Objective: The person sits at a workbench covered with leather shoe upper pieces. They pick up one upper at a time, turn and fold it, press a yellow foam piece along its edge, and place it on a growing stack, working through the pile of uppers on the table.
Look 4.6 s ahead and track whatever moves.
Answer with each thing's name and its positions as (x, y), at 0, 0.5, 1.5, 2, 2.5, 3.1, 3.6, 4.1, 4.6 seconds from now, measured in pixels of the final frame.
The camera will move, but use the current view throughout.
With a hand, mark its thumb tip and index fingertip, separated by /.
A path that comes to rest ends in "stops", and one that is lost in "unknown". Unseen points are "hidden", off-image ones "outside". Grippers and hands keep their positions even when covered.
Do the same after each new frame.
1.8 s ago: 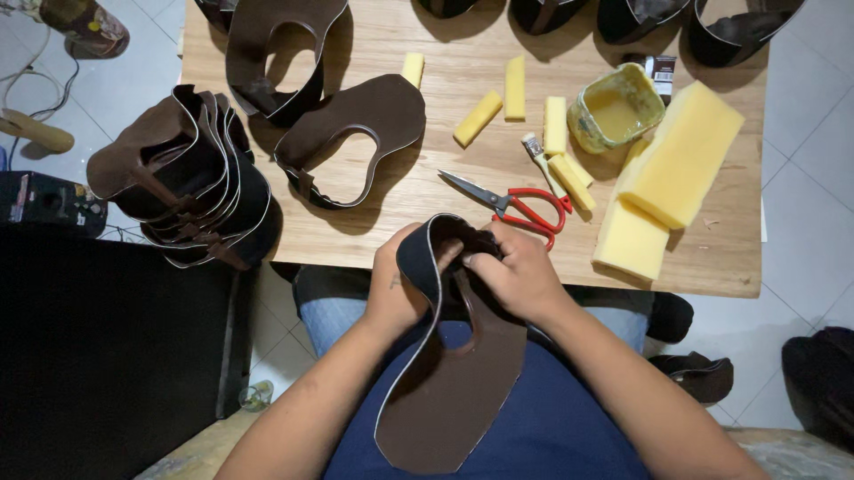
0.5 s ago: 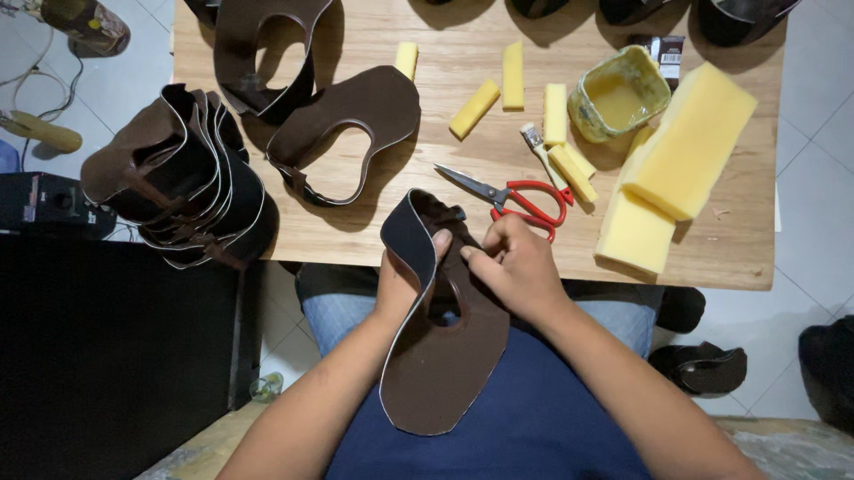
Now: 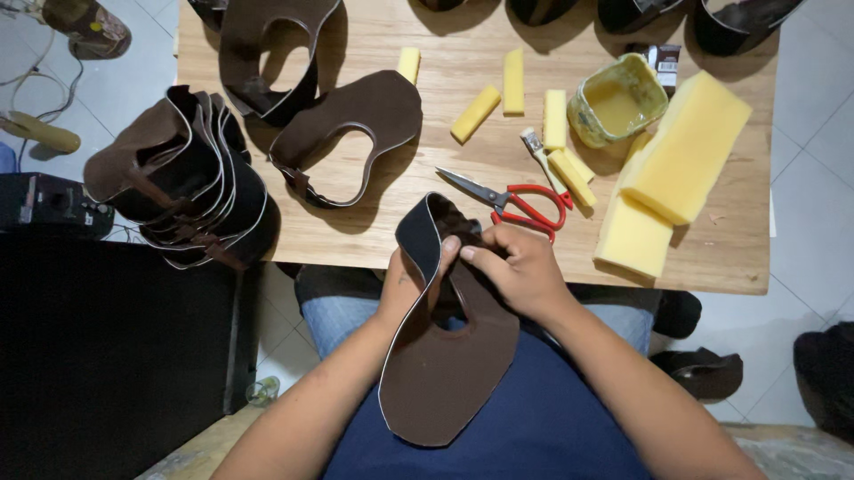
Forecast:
black and brown leather shoe upper: (447, 324) (395, 279) (467, 335) (490, 198) (524, 243) (415, 273) (384, 245) (495, 297) (440, 309)
left hand: (457, 239)/(459, 239) (432, 231)/(431, 228) (456, 245)/(453, 235) (474, 213)/(479, 188) (474, 262)/(480, 238) (458, 250)/(472, 241) (441, 242)/(452, 235) (448, 243)/(451, 235) (433, 240)/(441, 253)
right hand: (469, 253)/(478, 255) (462, 277)/(465, 241) (476, 252)/(471, 235) (500, 193)/(489, 191) (508, 213)/(504, 201) (480, 235)/(478, 235) (470, 242)/(467, 231) (463, 247)/(467, 243) (462, 273)/(466, 266)

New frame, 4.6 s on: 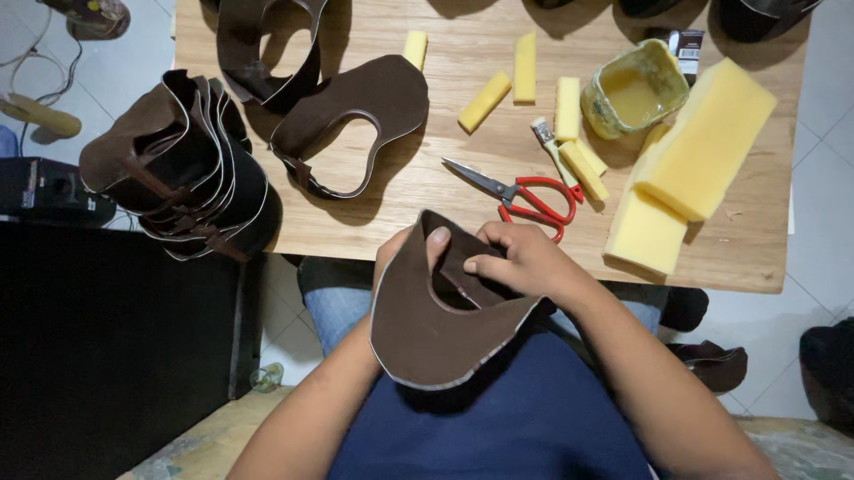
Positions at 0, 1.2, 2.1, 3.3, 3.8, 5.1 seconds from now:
black and brown leather shoe upper: (447, 304) (491, 359) (512, 135) (571, 335) (474, 187) (418, 269)
left hand: (441, 233)/(449, 247) (459, 263)/(456, 254) (445, 189)/(447, 163) (462, 257)/(439, 203) (455, 279)/(424, 218) (444, 262)/(450, 234)
right hand: (469, 267)/(474, 260) (475, 270)/(477, 258) (496, 204)/(482, 198) (478, 241)/(480, 225) (490, 243)/(493, 236) (490, 229)/(491, 221)

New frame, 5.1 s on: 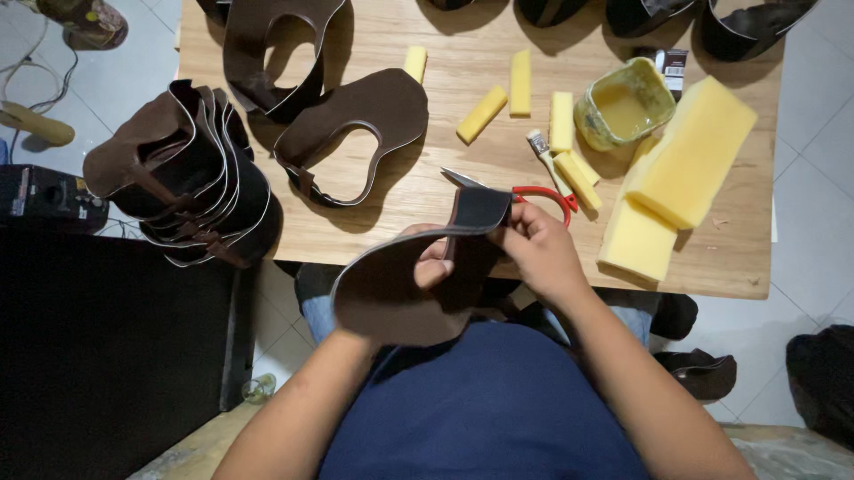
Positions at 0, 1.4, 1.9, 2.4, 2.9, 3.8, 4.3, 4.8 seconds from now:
black and brown leather shoe upper: (422, 271) (463, 288) (510, 174) (500, 138) (434, 224) (480, 211) (427, 120) (569, 187)
left hand: (449, 262)/(454, 236) (446, 190)/(478, 206) (474, 223)/(485, 194) (473, 243)/(470, 236) (465, 239)/(458, 184) (452, 207)/(453, 192) (425, 210)/(436, 206) (477, 322)/(469, 254)
right hand: (493, 230)/(494, 223) (529, 219)/(517, 197) (570, 194)/(550, 172) (506, 236)/(497, 213) (501, 253)/(485, 242) (530, 225)/(559, 181) (519, 236)/(541, 168) (517, 238)/(507, 228)

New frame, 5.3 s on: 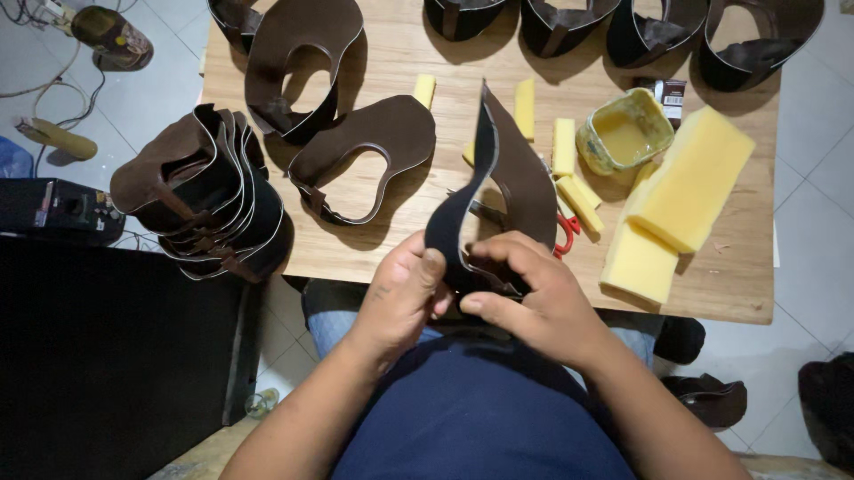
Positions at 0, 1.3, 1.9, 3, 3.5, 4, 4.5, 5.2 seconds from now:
black and brown leather shoe upper: (494, 207) (480, 267) (460, 224) (441, 233) (393, 129) (368, 48) (397, 58) (484, 222)
left hand: (433, 249)/(465, 247) (425, 264)/(447, 285) (425, 255)/(428, 251) (394, 275)/(396, 251) (352, 182)/(363, 174) (328, 95)/(337, 101) (350, 99)/(351, 111) (423, 248)/(427, 236)
right hand: (479, 304)/(484, 265) (497, 318)/(483, 313) (484, 279)/(483, 268) (514, 188)/(525, 190) (507, 185)/(521, 189) (507, 181)/(520, 186) (504, 181)/(519, 185) (511, 194)/(518, 177)

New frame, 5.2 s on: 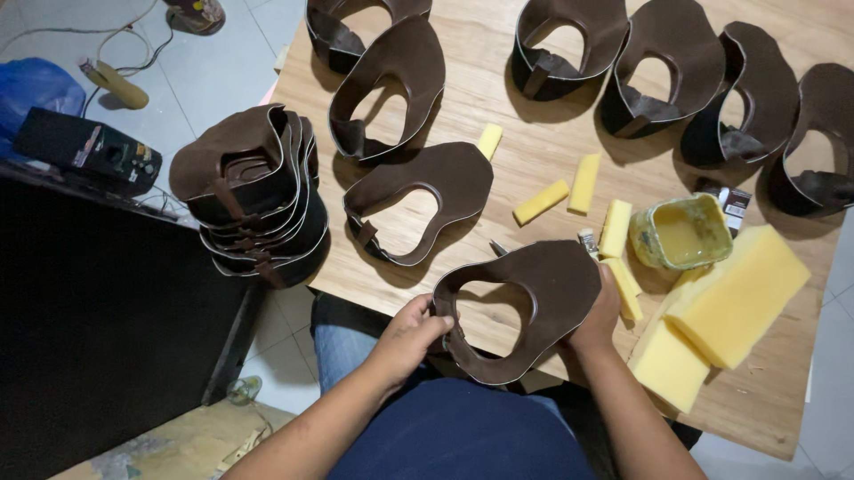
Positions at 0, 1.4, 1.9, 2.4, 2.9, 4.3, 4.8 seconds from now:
black and brown leather shoe upper: (518, 307) (412, 171) (430, 179) outside (446, 5) stops
black and brown leather shoe upper: (418, 203) (418, 203) (454, 207) outside (463, 26) stops
left hand: (447, 320)/(453, 305) (392, 267)/(382, 246) (417, 262)/(411, 250) (489, 22)/outside (412, 195)/(390, 146) (382, 255)/(374, 242) (381, 259)/(374, 247)
right hand: (551, 282)/(563, 267) (543, 273)/(557, 283) (543, 271)/(555, 279) (544, 268)/(557, 276) (543, 272)/(558, 281) (531, 289)/(546, 298) (526, 291)/(540, 297)

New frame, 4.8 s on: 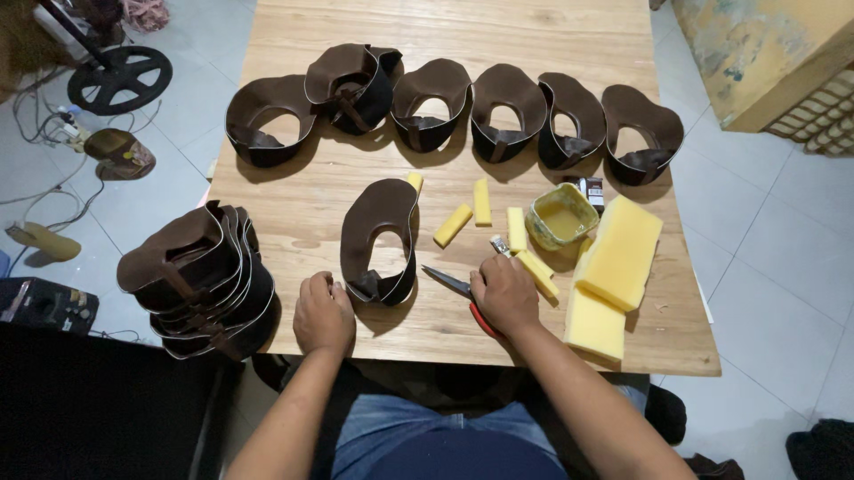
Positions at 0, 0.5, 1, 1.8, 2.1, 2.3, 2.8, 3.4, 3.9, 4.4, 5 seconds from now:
black and brown leather shoe upper: (380, 243) (380, 243) (380, 243) (380, 243) (379, 242) (375, 253) (303, 251) (433, 359) (467, 343) (479, 334) (472, 336)
red-handled scissors: (472, 295) (472, 295) (472, 295) (472, 295) (472, 295) (472, 295) (479, 296) (464, 321) (448, 347) (452, 330) (442, 328)
left hand: (338, 285)/(329, 276) (338, 287)/(330, 280) (338, 287)/(332, 280) (336, 283)/(331, 280) (365, 283)/(353, 279) (391, 308)/(366, 284) (372, 317)/(345, 285) (378, 288)/(338, 278) (375, 270)/(353, 268) (374, 269)/(359, 265) (377, 276)/(358, 269)
right hand: (472, 275)/(485, 276) (470, 277)/(483, 278) (468, 276)/(482, 278) (484, 248)/(493, 242) (423, 281)/(428, 269) (410, 300)/(422, 278) (497, 319)/(505, 301) (471, 389)/(452, 344) (455, 401)/(441, 361) (449, 388)/(440, 361) unknown

